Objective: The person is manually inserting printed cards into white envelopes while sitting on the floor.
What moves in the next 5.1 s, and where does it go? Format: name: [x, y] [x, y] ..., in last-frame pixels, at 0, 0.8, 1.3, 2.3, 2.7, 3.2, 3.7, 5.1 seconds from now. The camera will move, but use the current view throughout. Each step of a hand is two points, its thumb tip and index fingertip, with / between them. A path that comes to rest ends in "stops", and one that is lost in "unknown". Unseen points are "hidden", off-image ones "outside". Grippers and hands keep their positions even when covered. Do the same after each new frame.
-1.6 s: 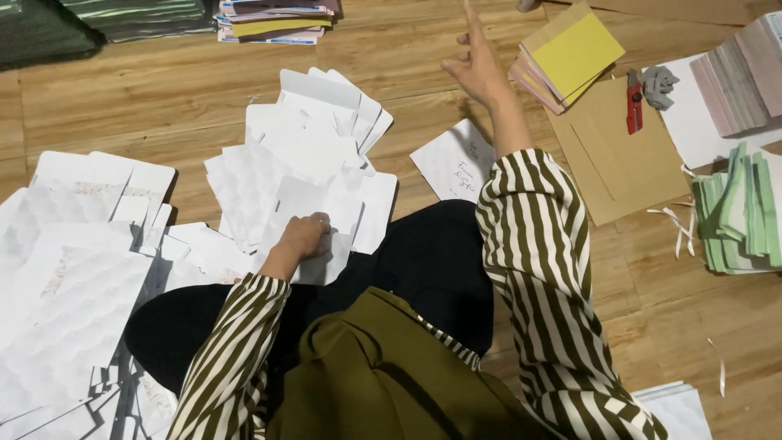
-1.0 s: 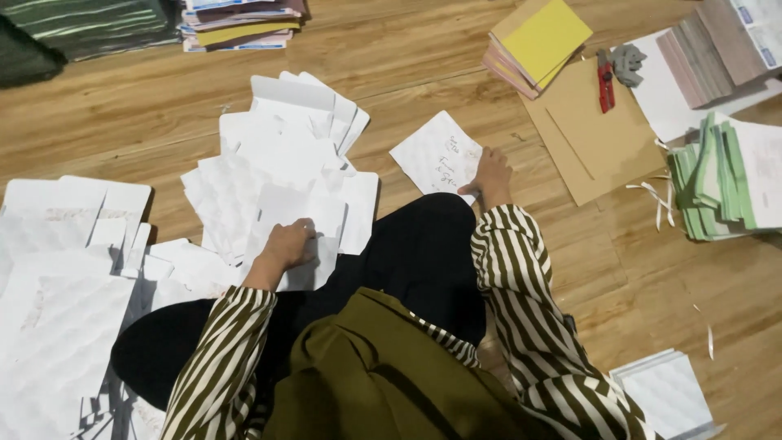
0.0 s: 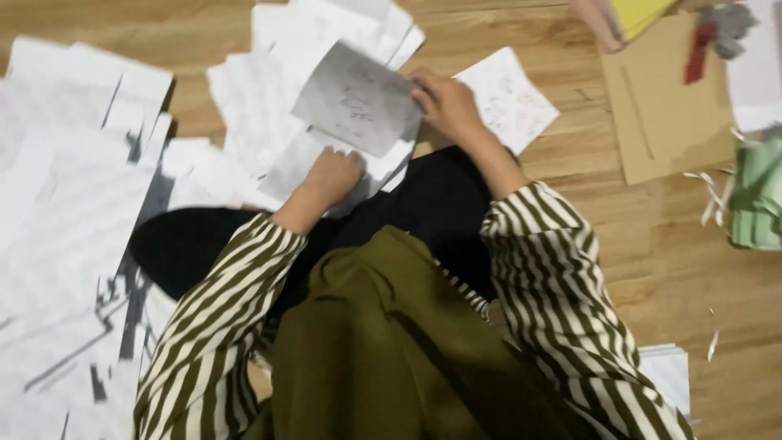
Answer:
white textured envelope: [324, 165] [315, 177] [309, 177] [310, 160] [321, 152] [255, 116] [75, 234] [75, 234]
printed save-the-date card: [358, 100] [357, 115] [355, 120] [354, 144] hidden hidden hidden hidden
white textured envelope: [259, 104] [259, 104] [259, 104] [259, 104] [259, 104] [259, 104] [259, 104] [304, 127]
printed save-the-date card: [507, 100] [507, 100] [507, 100] [507, 100] [507, 100] [507, 100] [507, 100] [489, 89]
left hand: [354, 168]/[352, 167] [343, 179]/[344, 180] [347, 181]/[347, 181] [336, 185]/[355, 179] [356, 172]/[361, 164] [230, 141]/[214, 136] unknown
right hand: [420, 94]/[415, 80] [425, 109]/[422, 104] [415, 102]/[407, 95] [388, 150]/[385, 146] [378, 157]/[375, 165] [395, 129]/[393, 105] [500, 153]/[534, 102] [503, 152]/[534, 90]

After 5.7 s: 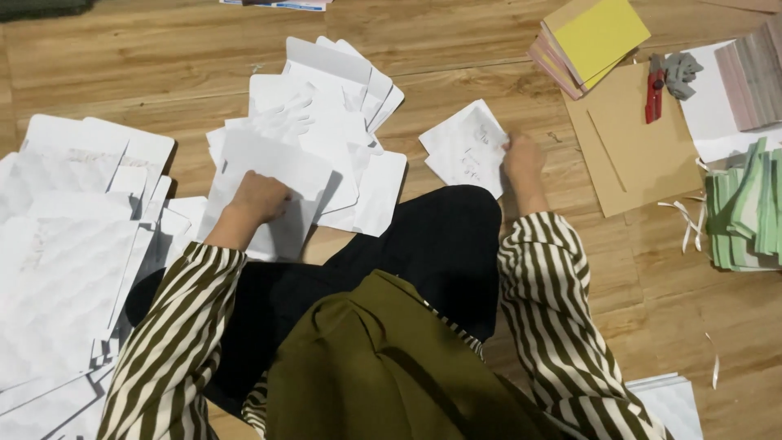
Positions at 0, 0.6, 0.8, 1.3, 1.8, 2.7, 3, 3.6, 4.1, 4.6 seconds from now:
white textured envelope: [269, 196] [295, 218] [295, 216] [306, 214] [323, 213] [109, 154] [49, 290] stops
printed save-the-date card: [467, 147] [307, 188] [313, 190] [318, 204] hidden hidden hidden hidden hidden hidden
left hand: [280, 210]/[285, 199] [332, 216]/[337, 216] [333, 219]/[339, 217] [334, 225]/[350, 219] [347, 225]/[358, 221] [96, 200]/[80, 196] unknown
right hand: [507, 144]/[512, 137] [397, 145]/[397, 138] [400, 148]/[402, 143] [380, 174]/[379, 171] [369, 204]/[369, 208] [440, 159]/[452, 132] [473, 188]/[507, 152] [383, 206]/[326, 211] [373, 207]/[320, 219] [370, 212]/[317, 224]

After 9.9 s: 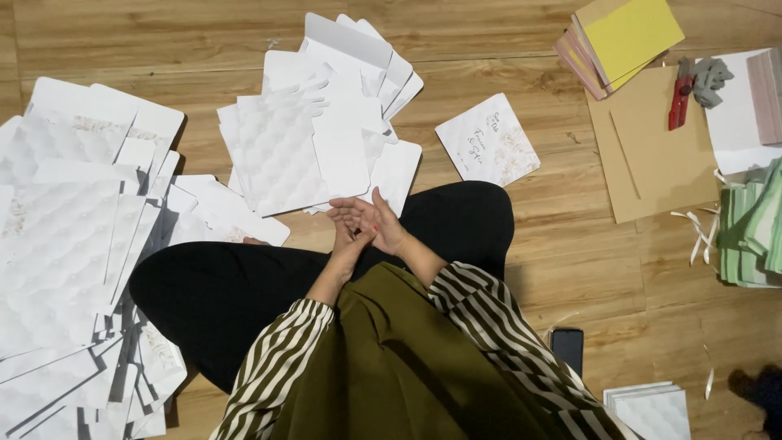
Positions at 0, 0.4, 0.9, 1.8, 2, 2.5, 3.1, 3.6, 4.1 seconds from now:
white textured envelope: [296, 150] [296, 150] [304, 146] [268, 178] [281, 174] [302, 197] [308, 192] [319, 187] [342, 185]
printed save-the-date card: [487, 142] [487, 142] [484, 140] [482, 148] [526, 91] [355, 149] [357, 175] [371, 175] hidden
left hand: [372, 230]/[351, 211] [378, 246]/[365, 210] [272, 199]/[320, 167] [276, 201]/[284, 184] [291, 186]/[293, 184] [334, 193]/[340, 197] [349, 195]/[353, 199] [354, 198]/[358, 201] [367, 197]/[370, 198]
right hand: [382, 187]/[332, 201] [403, 174]/[381, 169] [492, 176]/[527, 138] [510, 161]/[526, 151] [535, 121]/[544, 114] [416, 145]/[415, 146] [393, 177]/[400, 181] [402, 173]/[404, 165] [390, 190]/[393, 191]

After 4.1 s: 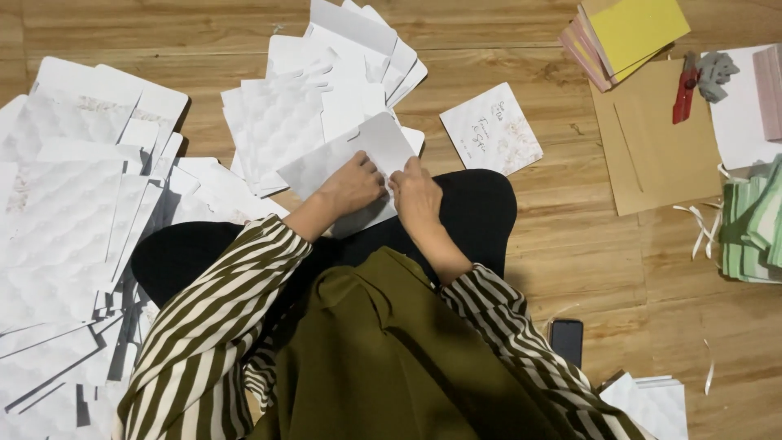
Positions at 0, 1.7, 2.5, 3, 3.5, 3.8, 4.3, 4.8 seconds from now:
white textured envelope: [346, 174] [62, 198] stops
white textured envelope: [287, 125] [287, 125] [289, 104] [276, 122] [290, 172] [295, 175] [306, 171] [309, 154]
printed save-the-date card: [491, 130] [491, 130] [468, 110] [489, 82] [353, 121] [360, 130] [340, 150] hidden
left hand: [370, 187]/[373, 188] [48, 197]/[29, 216] [265, 158]/[318, 136] [290, 149]/[292, 154] [334, 182]/[332, 187] [340, 189]/[337, 194] [347, 186]/[344, 190] [339, 177]/[342, 179]
right hand: [394, 179]/[396, 181] [488, 162]/[519, 126] [491, 162]/[527, 134] [537, 121]/[542, 122] [418, 152]/[425, 155] [431, 155]/[434, 153] [394, 168]/[401, 168] [392, 166]/[387, 157]

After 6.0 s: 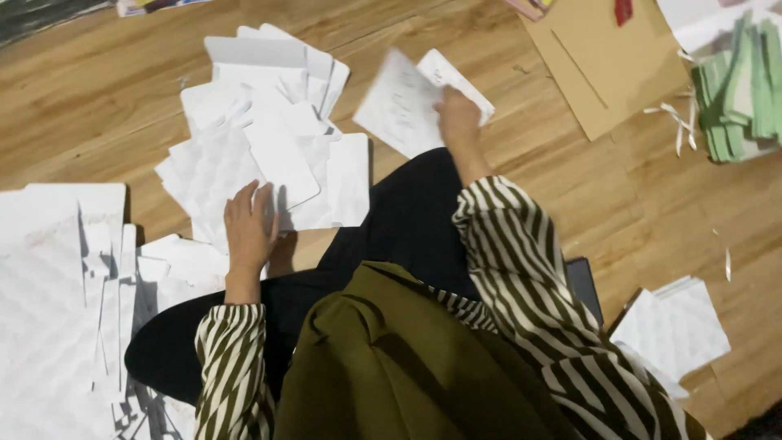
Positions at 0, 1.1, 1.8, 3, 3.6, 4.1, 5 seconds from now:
white textured envelope: [238, 177] [251, 183] [230, 186] [238, 195] [248, 208] [265, 207] [254, 234]
printed save-the-date card: [403, 108] [665, 108] [307, 162] [313, 168] [313, 170] [312, 175] [300, 181]
left hand: [276, 215]/[269, 186] [271, 233]/[267, 219] [277, 240]/[271, 224] [238, 230]/[216, 229] [243, 244]/[235, 248] [248, 232]/[243, 236] [288, 247]/[291, 233]
right hand: [438, 107]/[446, 89] [630, 106]/[638, 88] [362, 163]/[361, 162] [356, 189]/[351, 185] [353, 178]/[354, 176] [369, 169]/[365, 166] [366, 167]/[366, 162]

